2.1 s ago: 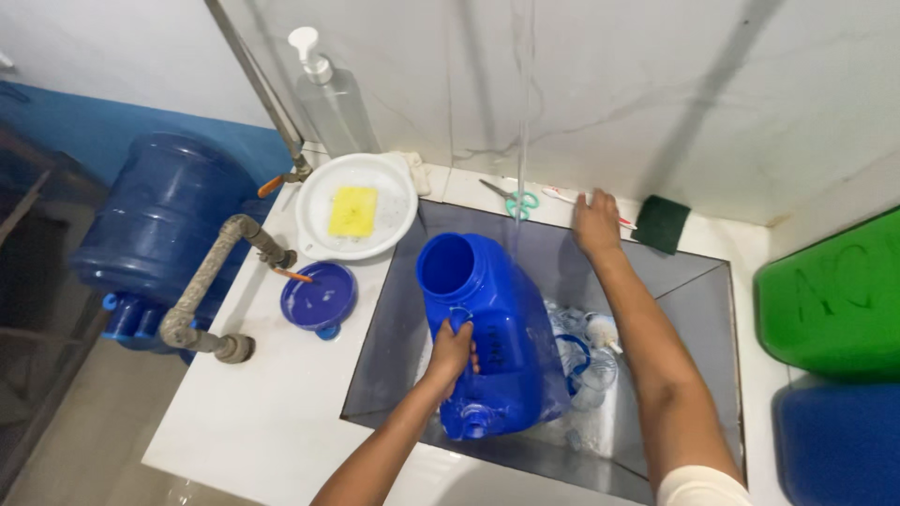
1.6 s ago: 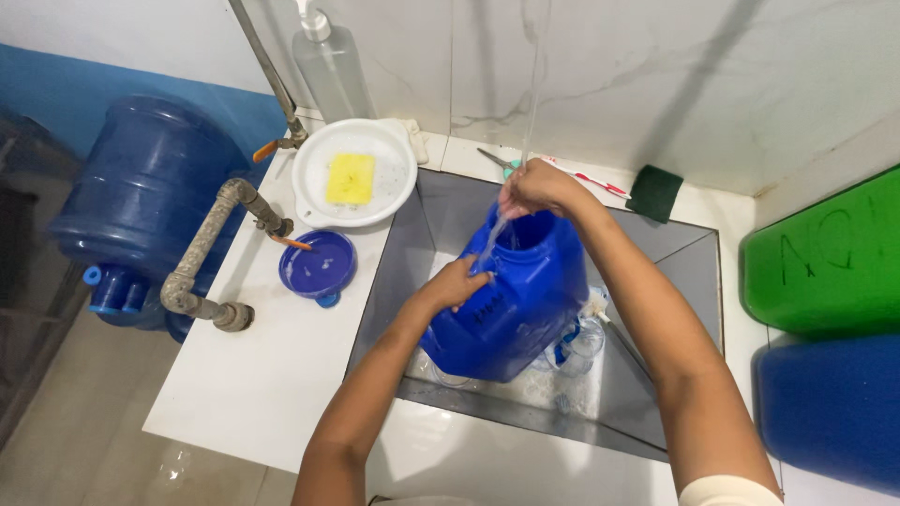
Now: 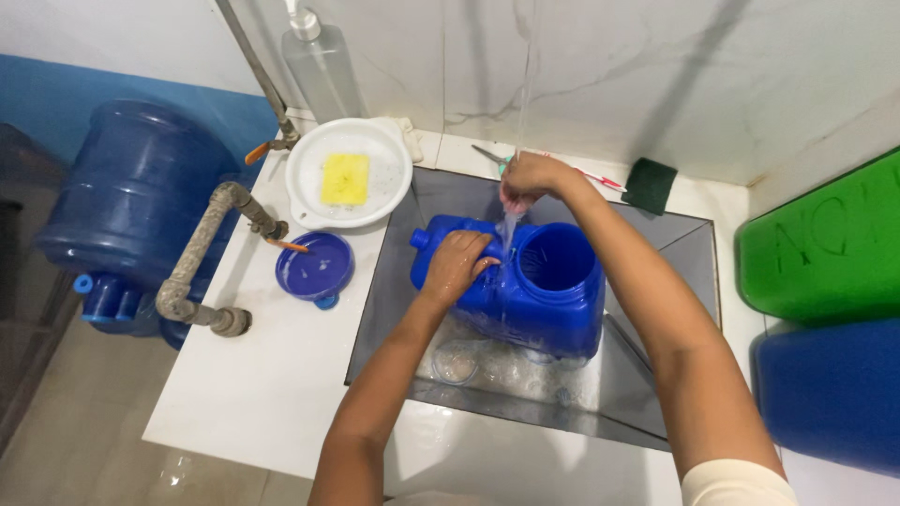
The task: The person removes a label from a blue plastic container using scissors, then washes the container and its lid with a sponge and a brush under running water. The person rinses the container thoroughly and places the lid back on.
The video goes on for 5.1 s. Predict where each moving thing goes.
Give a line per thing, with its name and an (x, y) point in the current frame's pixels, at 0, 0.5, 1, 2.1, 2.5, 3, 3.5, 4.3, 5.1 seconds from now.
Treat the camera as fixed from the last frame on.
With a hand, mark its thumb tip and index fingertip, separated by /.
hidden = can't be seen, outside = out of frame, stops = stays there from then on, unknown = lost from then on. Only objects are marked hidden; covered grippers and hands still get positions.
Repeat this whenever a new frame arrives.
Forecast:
blue plastic jerrycan: (512, 285) (483, 298) (487, 297) (501, 294) (497, 320) (425, 264) (368, 264) (587, 291) (558, 275)
left hand: (496, 263)/(489, 237) (444, 268)/(424, 274) (446, 270)/(426, 272) (485, 237)/(476, 250) (408, 309)/(416, 305) (304, 366)/(341, 363) (220, 368)/(266, 360) (486, 273)/(471, 202) (460, 194)/(436, 179)
right hand: (507, 187)/(503, 200) (509, 190)/(504, 201) (495, 179)/(494, 192) (503, 256)/(483, 213) (484, 262)/(485, 215) (472, 72)/(482, 32) (444, 94)/(471, 82) (641, 266)/(628, 250) (714, 258)/(742, 244)

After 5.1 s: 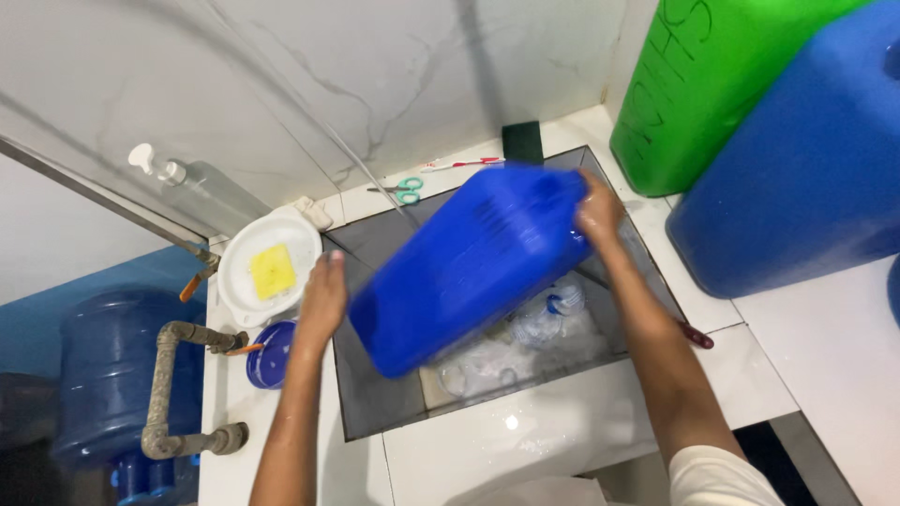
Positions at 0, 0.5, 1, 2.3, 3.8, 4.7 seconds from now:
blue plastic jerrycan: (471, 267) (450, 298) (431, 307) (428, 318) (433, 306) (289, 318)
left hand: (339, 249)/(326, 247) (432, 289)/(419, 289) (403, 308)/(396, 313) (398, 321)/(385, 318) (409, 283)/(423, 283) (217, 467)/(276, 443)
right hand: (569, 191)/(583, 170) (434, 270)/(402, 244) (400, 216)/(401, 225) (397, 210)/(398, 218) (411, 277)/(376, 255) (271, 158)/(274, 144)

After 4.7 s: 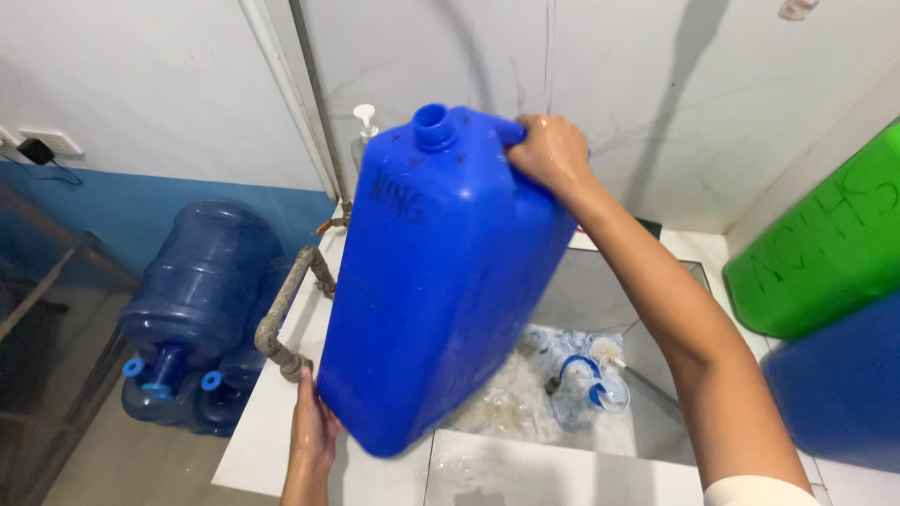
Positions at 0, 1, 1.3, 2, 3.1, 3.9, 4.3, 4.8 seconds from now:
blue plastic jerrycan: (443, 274) (463, 272) (438, 272) (470, 306) (540, 278) (625, 289) (566, 338) (535, 339)
left hand: (314, 368)/(360, 375) (342, 368)/(368, 376) (300, 376)/(334, 371) (336, 390)/(374, 389) (336, 321)/(375, 309) (657, 247)/(640, 208) (512, 278)/(495, 262) (516, 317)/(499, 304)
right hand: (514, 144)/(515, 135) (508, 142)/(532, 138) (507, 149)/(527, 148) (508, 170)/(529, 168) (644, 228)/(653, 213) (627, 316)/(624, 315) (621, 290)/(654, 277) (526, 259)/(526, 259)

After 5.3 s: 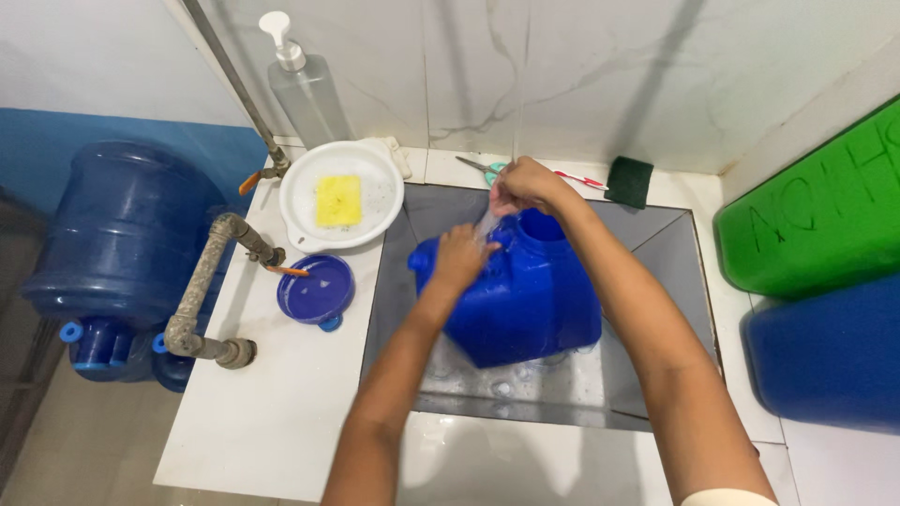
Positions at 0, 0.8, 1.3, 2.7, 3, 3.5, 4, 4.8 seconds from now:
blue plastic jerrycan: (513, 288) (502, 304) (495, 303) (474, 256) (451, 280) (411, 281) (447, 250) (670, 260)
left hand: (498, 248)/(481, 233) (470, 295)/(465, 268) (446, 279)/(431, 275) (386, 313)/(409, 317) (352, 384)/(388, 375) (268, 416)/(308, 397) (236, 390)/(276, 352) (291, 238)/(295, 241)
right hand: (502, 188)/(497, 196) (510, 193)/(506, 204) (499, 192)/(495, 207) (459, 142)/(464, 81) (450, 91)/(459, 48) (456, 104)/(482, 93) (543, 148)/(549, 112) (547, 288)/(553, 272)

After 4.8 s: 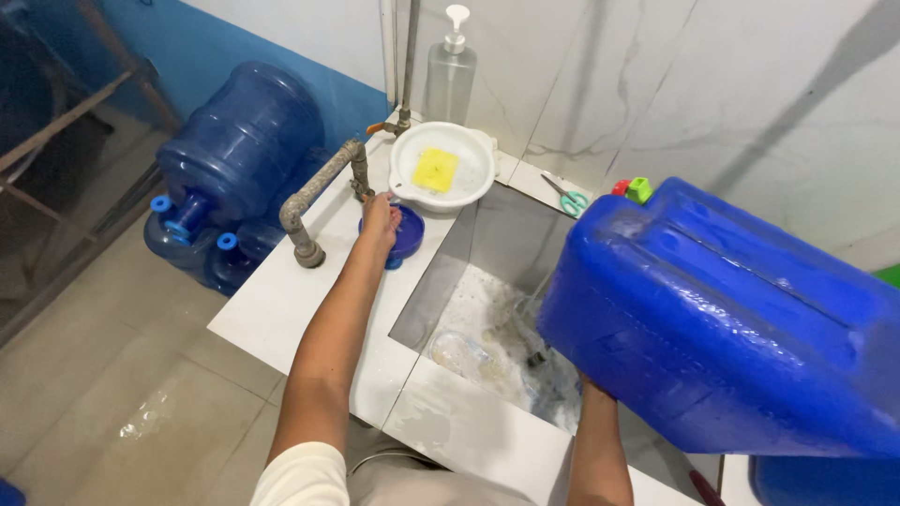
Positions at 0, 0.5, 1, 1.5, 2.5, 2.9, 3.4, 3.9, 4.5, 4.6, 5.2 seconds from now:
blue plastic jerrycan: (717, 320) (715, 316) (671, 316) (651, 310) (666, 309) (630, 260) (694, 306) (623, 347) (587, 316) (582, 311) (548, 305)
dark green scouring pad: (708, 245) (708, 245) (708, 245) (708, 245) (708, 245) (708, 245) (708, 245) (708, 245) (708, 245) (708, 245) (719, 269)
orange valve lever: hidden hidden hidden (363, 174) (384, 203) (393, 214) stops
left hand: (390, 194)/(391, 198) (363, 167)/(364, 165) (371, 175)/(365, 162) (378, 181)/(356, 166) (403, 224)/(390, 190) (470, 214)/(471, 212) (463, 233)/(473, 236) (621, 294)/(628, 271) (584, 267)/(592, 253) (582, 270)/(589, 249) (500, 281)/(505, 262)
right hand: (596, 309)/(604, 300) (597, 313)/(605, 302) (594, 315)/(602, 304) (595, 310)/(603, 299) (599, 307)/(609, 294) (583, 295)/(593, 281) (715, 342)/(732, 331) (674, 332)/(692, 315) (587, 224)/(579, 231) (587, 219)/(578, 226) (694, 285)/(707, 279)

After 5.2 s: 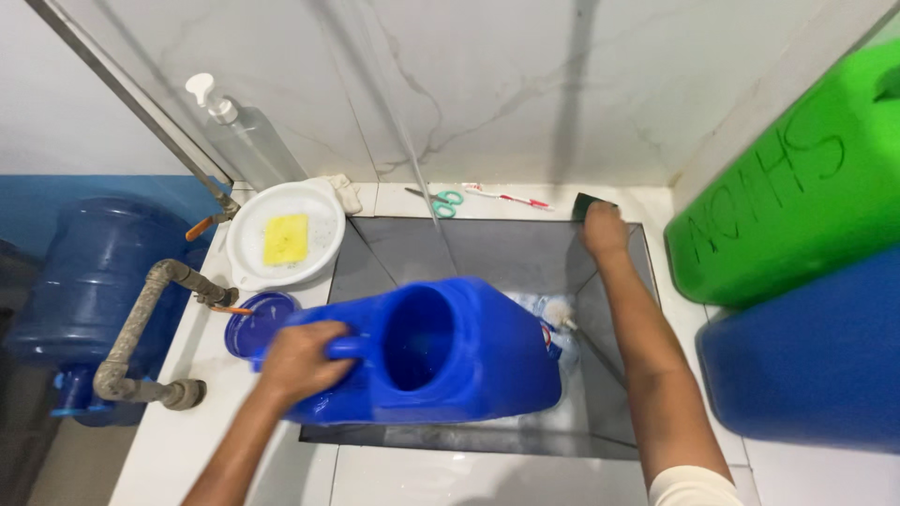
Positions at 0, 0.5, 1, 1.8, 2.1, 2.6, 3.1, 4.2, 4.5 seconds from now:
blue plastic jerrycan: (415, 354) (260, 384) (328, 373) (335, 361) (337, 351) (338, 344) (330, 345) (316, 368) (336, 361)
dark green scouring pad: (591, 208) (511, 271) (452, 358) hidden hidden hidden hidden (435, 252) hidden
left hand: (349, 359)/(348, 335) (112, 453)/(101, 427) (217, 435)/(209, 402) (213, 415)/(215, 380) (211, 406)/(209, 373) (215, 391)/(214, 359) (206, 393)/(211, 357) (210, 411)/(208, 372) (221, 409)/(216, 373)
right hand: (586, 225)/(596, 212) (532, 237)/(507, 236) (475, 300)/(453, 295) (457, 308)/(429, 323) (448, 284)/(421, 300) (434, 308)/(408, 325) (452, 310)/(428, 327) (483, 239)/(453, 252) (462, 291)/(435, 303)

